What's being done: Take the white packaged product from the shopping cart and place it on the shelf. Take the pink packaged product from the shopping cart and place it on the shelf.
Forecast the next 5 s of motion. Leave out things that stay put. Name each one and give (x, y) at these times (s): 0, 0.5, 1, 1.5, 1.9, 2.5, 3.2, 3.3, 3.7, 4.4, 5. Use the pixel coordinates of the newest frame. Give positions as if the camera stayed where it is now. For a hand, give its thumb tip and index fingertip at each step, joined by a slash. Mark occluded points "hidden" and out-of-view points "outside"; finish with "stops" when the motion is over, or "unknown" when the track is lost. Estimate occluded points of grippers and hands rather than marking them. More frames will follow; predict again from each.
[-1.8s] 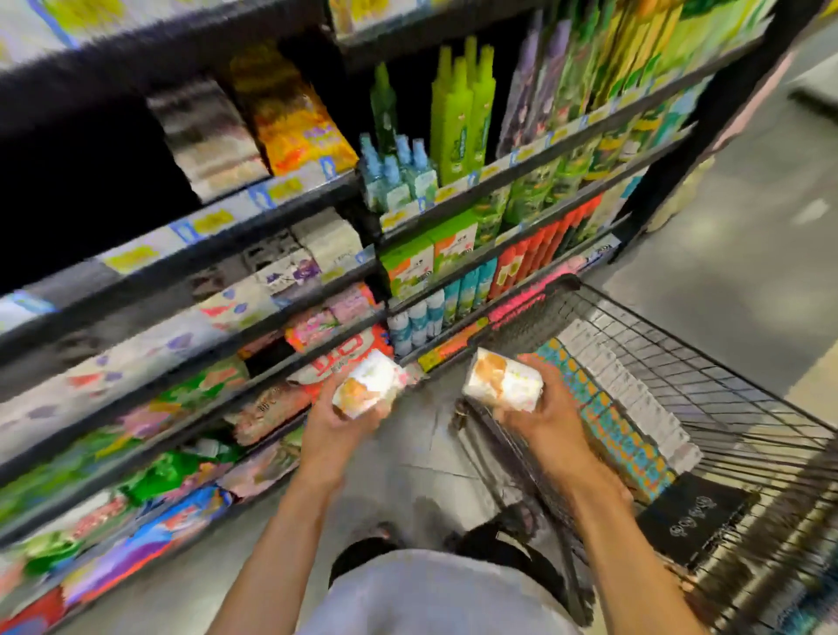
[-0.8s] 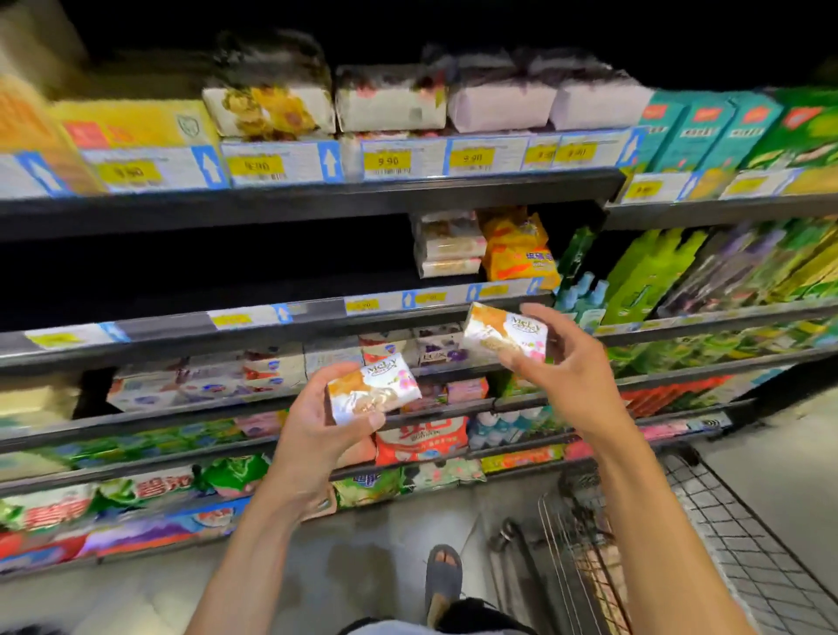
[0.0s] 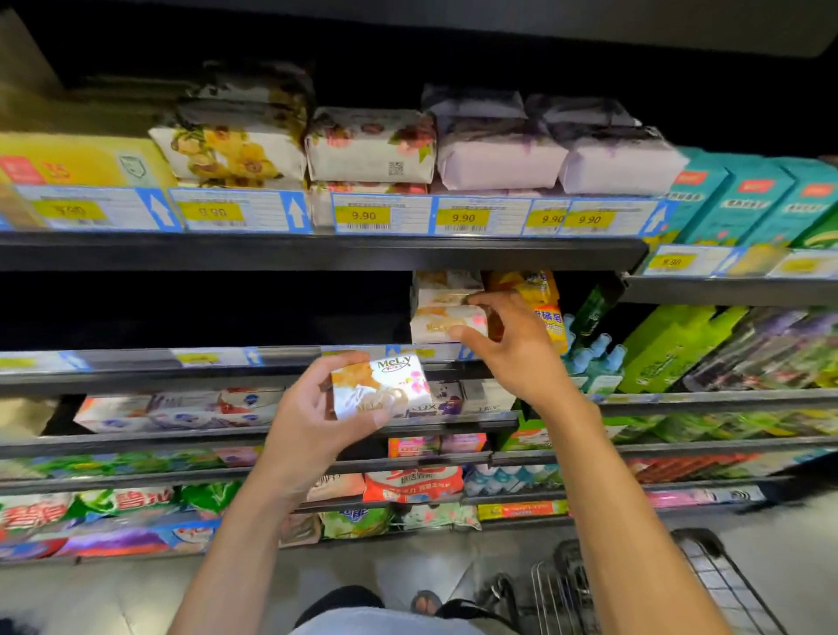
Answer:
white and gold MeLy soap box: (449, 323) (446, 327) (445, 327) (442, 324) (433, 317) hidden hidden hidden hidden hidden hidden
white and gold MeLy soap box: (381, 388) (374, 378) (376, 374) (384, 370) (386, 366) (449, 325) (447, 319) (448, 319) (448, 316) (448, 316) hidden
left hand: (390, 418)/(369, 360) (380, 412)/(367, 355) (381, 404)/(370, 347) (391, 400)/(380, 341) (391, 396)/(380, 334) (404, 366)/(403, 310) (376, 397)/(397, 347) (374, 396)/(398, 348) (374, 401)/(398, 353) (451, 483)/(482, 441) outside
right hand: (454, 330)/(467, 303) (457, 334)/(462, 304) (467, 337)/(461, 309) (456, 334)/(456, 309) (444, 348)/(447, 316) (464, 352)/(476, 300) (463, 333)/(477, 282) (462, 332)/(476, 284) (465, 334)/(485, 288) (558, 580)/(603, 570) outside

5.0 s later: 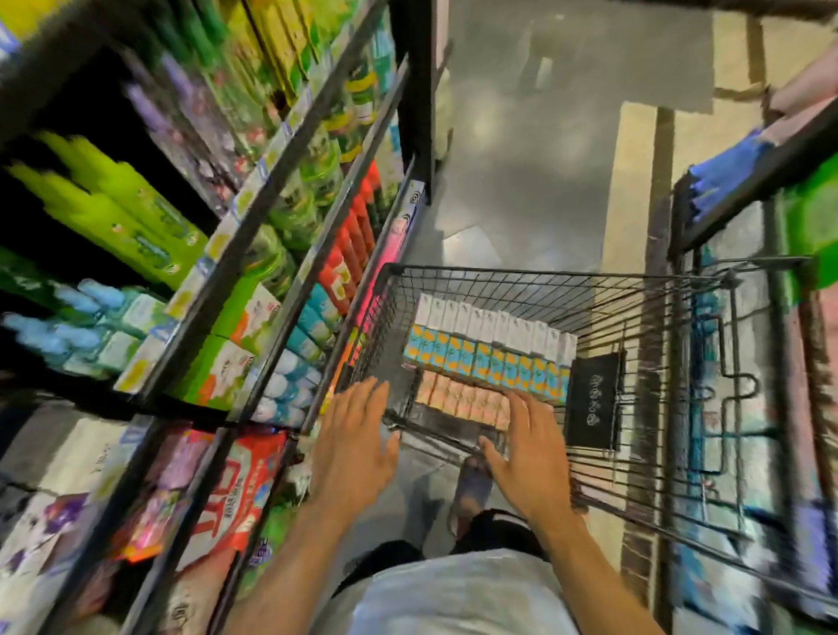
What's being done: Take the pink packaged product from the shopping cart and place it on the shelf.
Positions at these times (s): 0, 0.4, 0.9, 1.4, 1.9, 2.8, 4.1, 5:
pink Goat Soap box: (426, 388) (426, 388) (426, 388) (426, 388) (421, 383) (406, 368) (225, 602) outside
pink Goat Soap box: (440, 391) (440, 391) (440, 391) (440, 391) (440, 387) (435, 380) (304, 508) outside
left hand: (395, 434)/(381, 389) (440, 397)/(421, 370) (434, 383)/(424, 360) (433, 386)/(421, 383) (429, 389)/(421, 383) (401, 365)/(400, 362) (258, 626)/(214, 584) outside
right hand: (483, 438)/(512, 398) (500, 404)/(526, 373) (466, 391)/(490, 373) (438, 400)/(449, 395) (437, 396)/(437, 397) (437, 376)/(450, 384) (303, 525)/(291, 497) outside

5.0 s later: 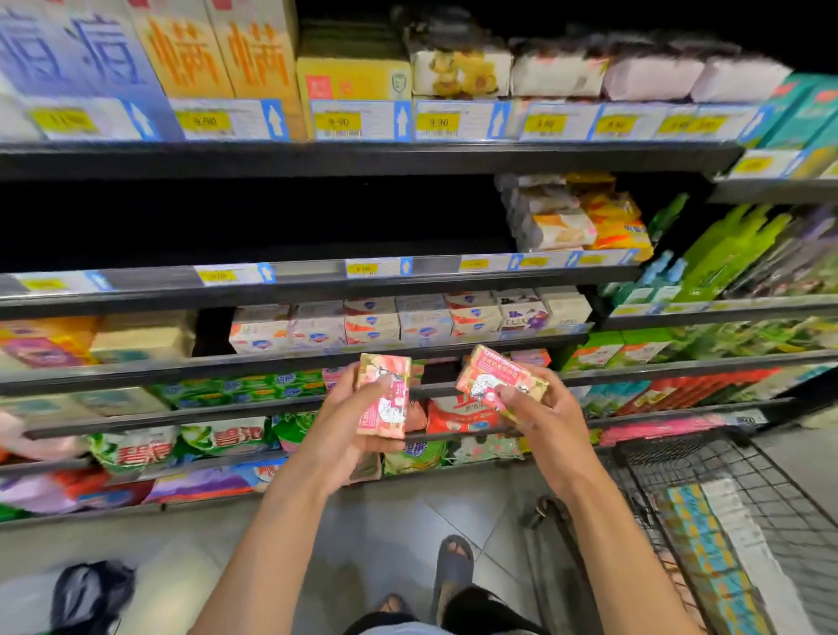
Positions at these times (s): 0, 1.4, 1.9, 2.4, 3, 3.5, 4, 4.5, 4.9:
pink Goat Soap box: (384, 394) (402, 255) (407, 259) (408, 253) (406, 247) (446, 233) (484, 217) stops
pink Goat Soap box: (501, 384) (476, 220) (473, 223) (469, 202) (475, 194) (474, 191) stops
left hand: (393, 383)/(390, 364) (406, 269)/(391, 235) (409, 273)/(396, 242) (412, 262)/(395, 232) (410, 258)/(394, 227) (441, 241)/(427, 209) (434, 277)/(439, 239) (430, 288)/(442, 246) (430, 290)/(441, 249)
right hand: (498, 391)/(509, 371) (490, 216)/(483, 192) (489, 222)/(478, 203) (482, 204)/(474, 193) (488, 200)/(490, 183) (467, 224)/(462, 198) (501, 211)/(493, 189) (502, 204)/(486, 190) (501, 205)/(491, 196)

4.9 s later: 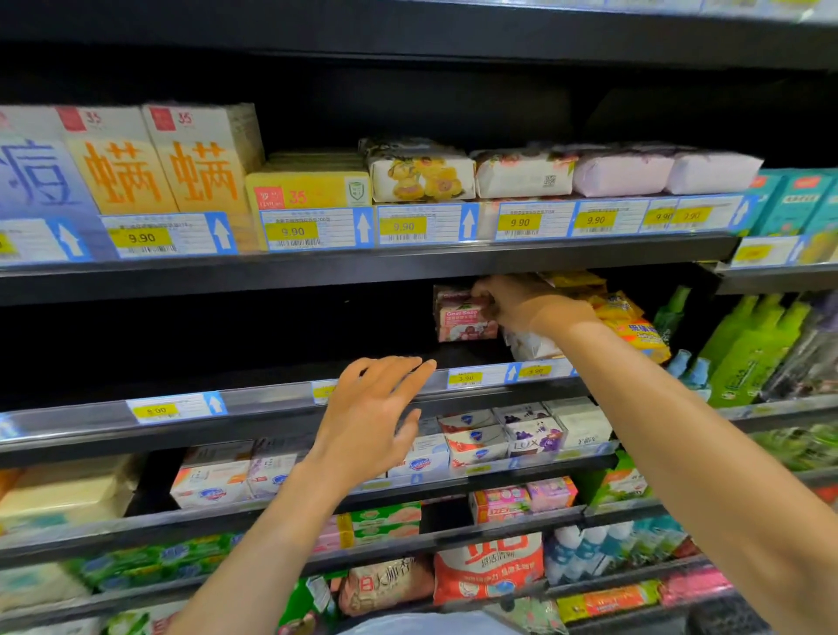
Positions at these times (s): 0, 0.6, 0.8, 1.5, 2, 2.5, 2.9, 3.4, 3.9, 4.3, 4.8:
left hand: (415, 413)/(424, 363) (406, 424)/(418, 379) (439, 481)/(454, 430) outside outside outside outside outside outside outside outside
right hand: (489, 312)/(476, 303) (511, 325)/(521, 314) (578, 460)/(597, 428) outside outside outside outside outside outside outside outside

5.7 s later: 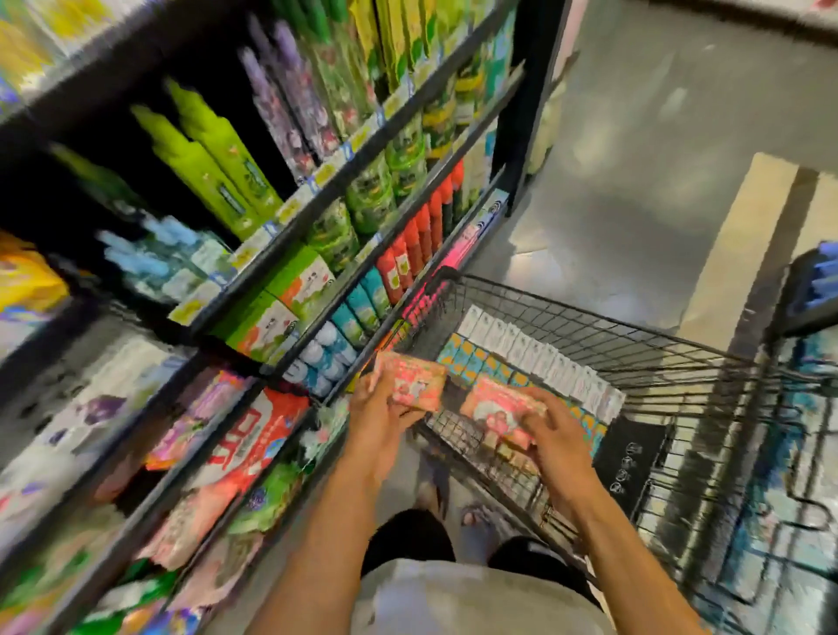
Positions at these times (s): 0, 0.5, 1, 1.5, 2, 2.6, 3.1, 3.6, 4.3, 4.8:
pink Goat Soap box: (411, 381) (284, 506) outside outside outside outside outside outside outside outside
pink Goat Soap box: (501, 410) (401, 466) (193, 515) outside outside outside outside outside stops
left hand: (394, 371)/(396, 372) (274, 517)/(265, 491) outside/(35, 634) outside outside outside outside outside outside outside
right hand: (513, 407)/(512, 387) (404, 481)/(395, 447) (204, 529)/(196, 495) outside outside outside outside outside outside outside

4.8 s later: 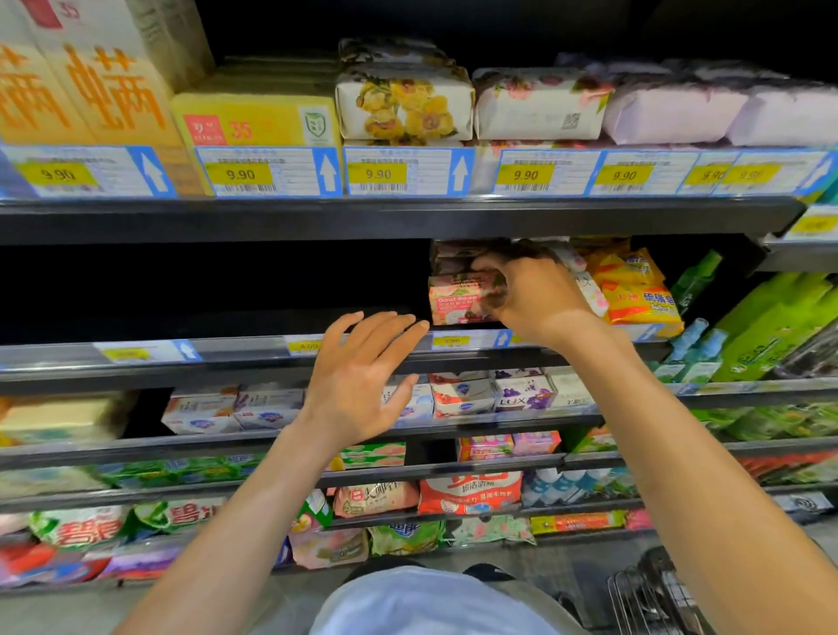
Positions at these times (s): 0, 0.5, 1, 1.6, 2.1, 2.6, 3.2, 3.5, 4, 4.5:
left hand: (411, 371)/(416, 321) (413, 371)/(417, 321) (415, 386)/(424, 327) (644, 595)/(653, 539) outside outside outside outside outside outside
right hand: (478, 296)/(471, 263) (477, 298)/(489, 278) (524, 322)/(548, 286) outside outside outside outside outside outside outside

